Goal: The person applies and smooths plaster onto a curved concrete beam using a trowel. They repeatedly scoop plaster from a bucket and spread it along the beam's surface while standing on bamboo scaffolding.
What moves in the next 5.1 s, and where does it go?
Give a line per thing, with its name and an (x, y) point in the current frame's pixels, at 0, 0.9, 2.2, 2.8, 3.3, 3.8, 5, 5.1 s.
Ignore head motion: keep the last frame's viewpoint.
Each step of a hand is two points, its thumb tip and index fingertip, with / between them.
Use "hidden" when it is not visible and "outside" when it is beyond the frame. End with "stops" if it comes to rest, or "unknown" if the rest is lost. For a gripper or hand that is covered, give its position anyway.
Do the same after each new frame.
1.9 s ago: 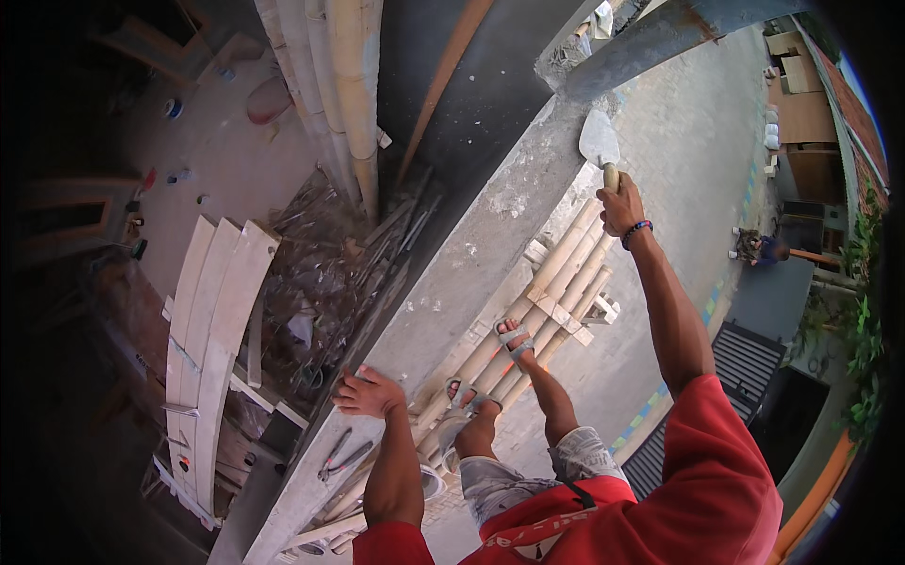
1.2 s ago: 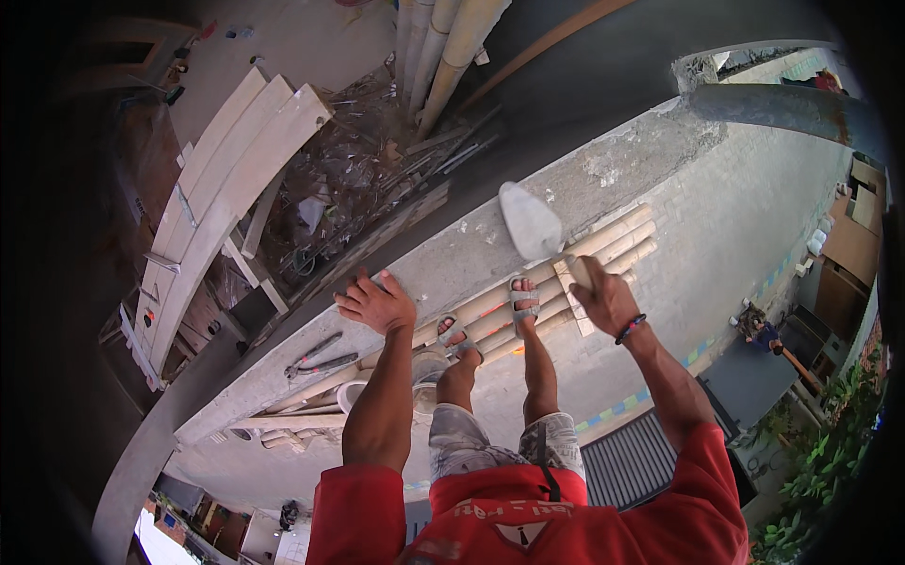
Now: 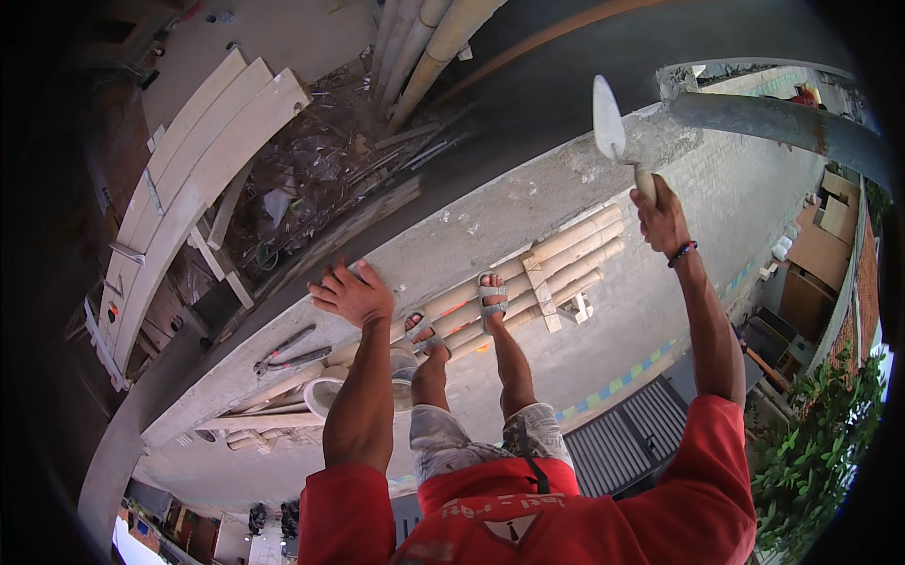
steel trowel with wooden handle: (617, 145) (647, 139) (676, 131) (654, 120) (659, 112) (651, 138) (659, 90) (659, 88)
right hand: (634, 192)/(637, 190) (667, 172)/(681, 174) (689, 158)/(701, 168) (680, 148)/(693, 142) (682, 140)/(695, 136) (675, 174)/(687, 175) (642, 81)/(635, 85) (643, 81)/(635, 85)

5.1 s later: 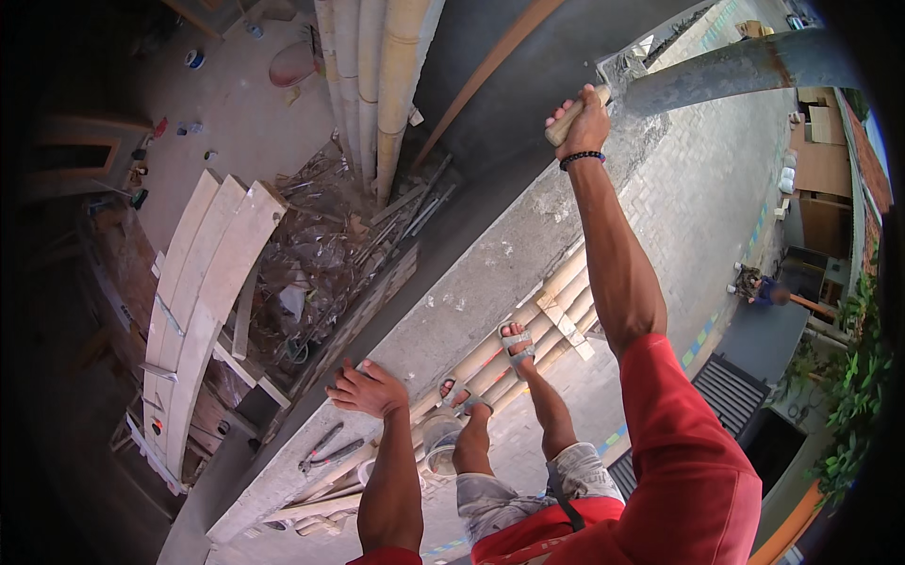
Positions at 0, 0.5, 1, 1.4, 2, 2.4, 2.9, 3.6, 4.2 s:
steel trowel with wooden handle: (604, 89) (609, 91) (599, 93) (598, 96) (616, 144) (625, 129) (581, 262) (495, 307) (629, 248)
right hand: (585, 88)/(580, 95) (587, 87)/(580, 96) (585, 89)/(577, 95) (582, 94)/(574, 102) (609, 164)/(605, 171) (664, 161)/(670, 147) (626, 300)/(624, 274) (532, 330)/(536, 304) (626, 298)/(631, 285)

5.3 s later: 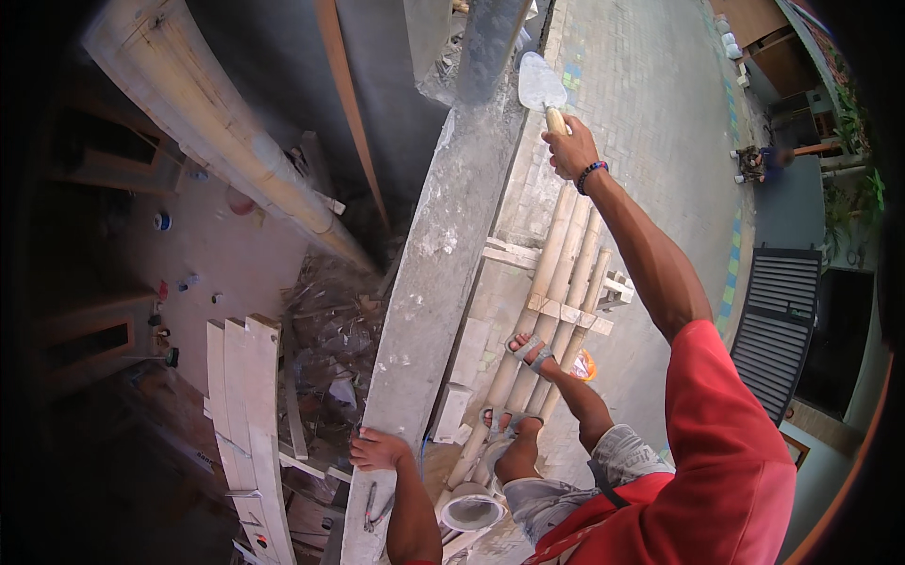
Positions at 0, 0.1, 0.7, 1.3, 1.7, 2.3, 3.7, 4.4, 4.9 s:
steel trowel with wooden handle: (546, 100) (583, 103) (530, 121) (566, 140) (563, 138) (559, 132) (413, 330) (428, 334) (375, 432)
left hand: (359, 429)/(352, 436) (359, 429)/(351, 436) (357, 427)/(351, 433) (354, 431)/(349, 438) (354, 432)/(350, 442) (354, 433)/(351, 443) (370, 420)/(357, 422) (385, 439)/(360, 441) (401, 496)/(367, 486)
right hand: (545, 135)/(551, 125) (556, 119)/(565, 113) (526, 152)/(534, 132) (560, 172)/(570, 154) (546, 169)/(560, 150) (548, 166)/(558, 143) (458, 377)/(440, 342) (462, 364)/(446, 330) (409, 442)/(386, 416)

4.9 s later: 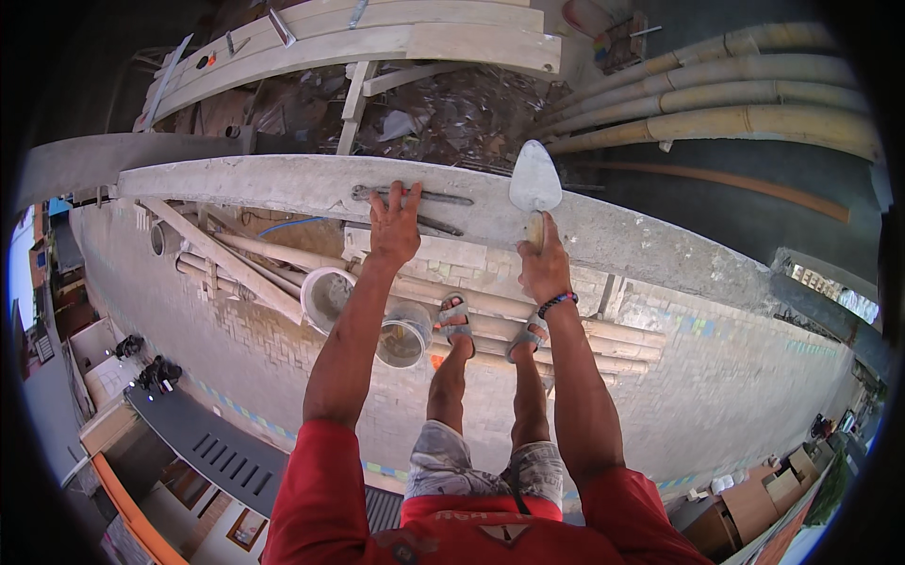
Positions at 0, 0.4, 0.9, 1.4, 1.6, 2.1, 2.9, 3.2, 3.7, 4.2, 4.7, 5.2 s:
steel trowel with wooden handle: (536, 202) (612, 255) (596, 267) (631, 276) (543, 241) (652, 374) (568, 260) (512, 244) (536, 243) (473, 197) (456, 197) (445, 202)
metal pincers with red-marked handles: (412, 205) (409, 206) (408, 207) (408, 206) (409, 208) (570, 245) (620, 247) stops
left hand: (403, 232)/(412, 186) (392, 221)/(413, 187) (403, 224)/(415, 186) (403, 222)/(417, 186) (401, 221)/(413, 190) (565, 252)/(575, 231) (336, 231)/(310, 241) (280, 194)/(254, 206) (291, 182)/(263, 200) stops
right hand: (538, 245)/(557, 215) (575, 278)/(602, 254) (559, 299)/(588, 277) (595, 296)/(625, 276) (544, 291)/(567, 259) (637, 395)/(643, 386) (571, 316)/(583, 279) (488, 291)/(515, 256) (510, 288)/(541, 255) (448, 248)/(478, 212) (425, 243)/(456, 209) (407, 247)/(441, 218)

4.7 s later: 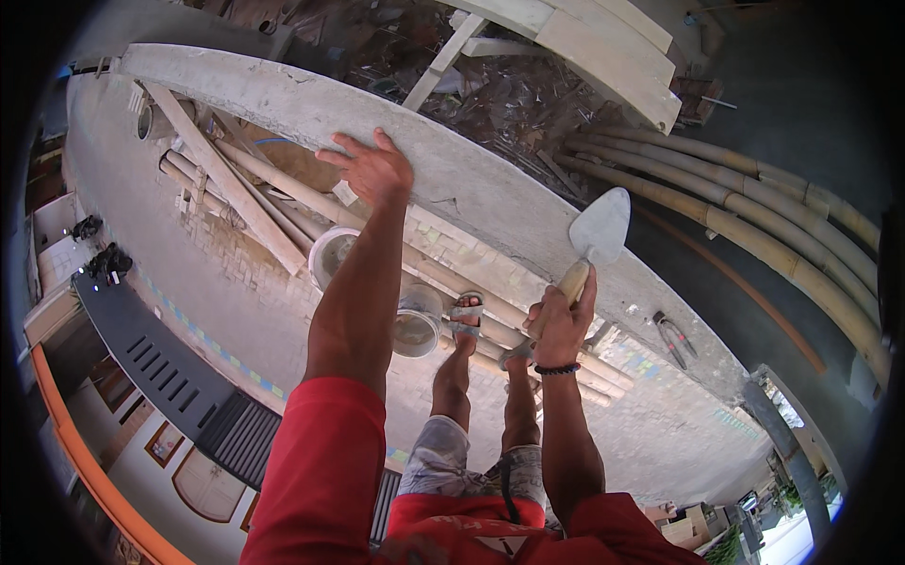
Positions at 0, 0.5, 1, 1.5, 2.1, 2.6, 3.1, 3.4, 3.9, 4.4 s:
steel trowel with wooden handle: (590, 253) (575, 251) (522, 213) (477, 166) (468, 178) (475, 172) (600, 234) (560, 239) (539, 235) (566, 221)
right hand: (545, 288)/(578, 259) (523, 283)/(556, 258) (477, 253)/(517, 224) (441, 223)/(477, 186) (447, 231)/(481, 193) (434, 218)/(467, 181) (615, 287)/(619, 250) (610, 258)/(591, 226) (593, 237)/(566, 209) (613, 229)/(592, 194)

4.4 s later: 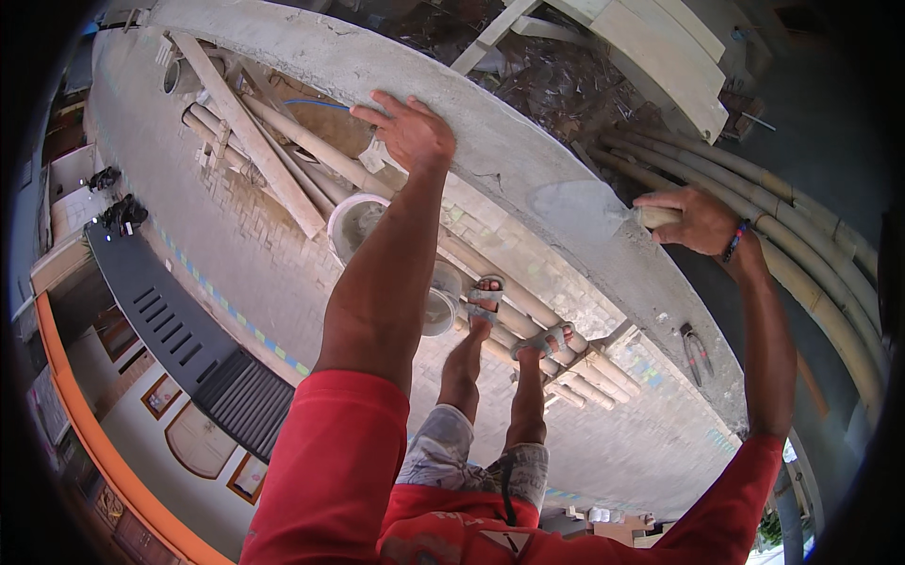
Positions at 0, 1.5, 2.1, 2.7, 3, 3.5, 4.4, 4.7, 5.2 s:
steel trowel with wooden handle: (611, 215) (655, 292) (667, 319) (661, 313) (485, 127) (633, 174) (634, 173) (641, 176) (624, 156)
left hand: (410, 99)/(372, 95) (406, 102)/(365, 96) (409, 102)/(368, 98) (412, 104)/(370, 99) (420, 100)/(380, 95) (422, 101)/(383, 95) (348, 60)/(309, 63) (445, 159)/(431, 170) (511, 169)/(480, 179)
right hand: (658, 231)/(641, 192) (621, 318)/(629, 309) (641, 326)/(645, 325) (628, 316)/(631, 316) (465, 168)/(486, 160) (602, 203)/(612, 191) (604, 204)/(614, 186) (611, 206)/(621, 191) (611, 186)/(616, 174)

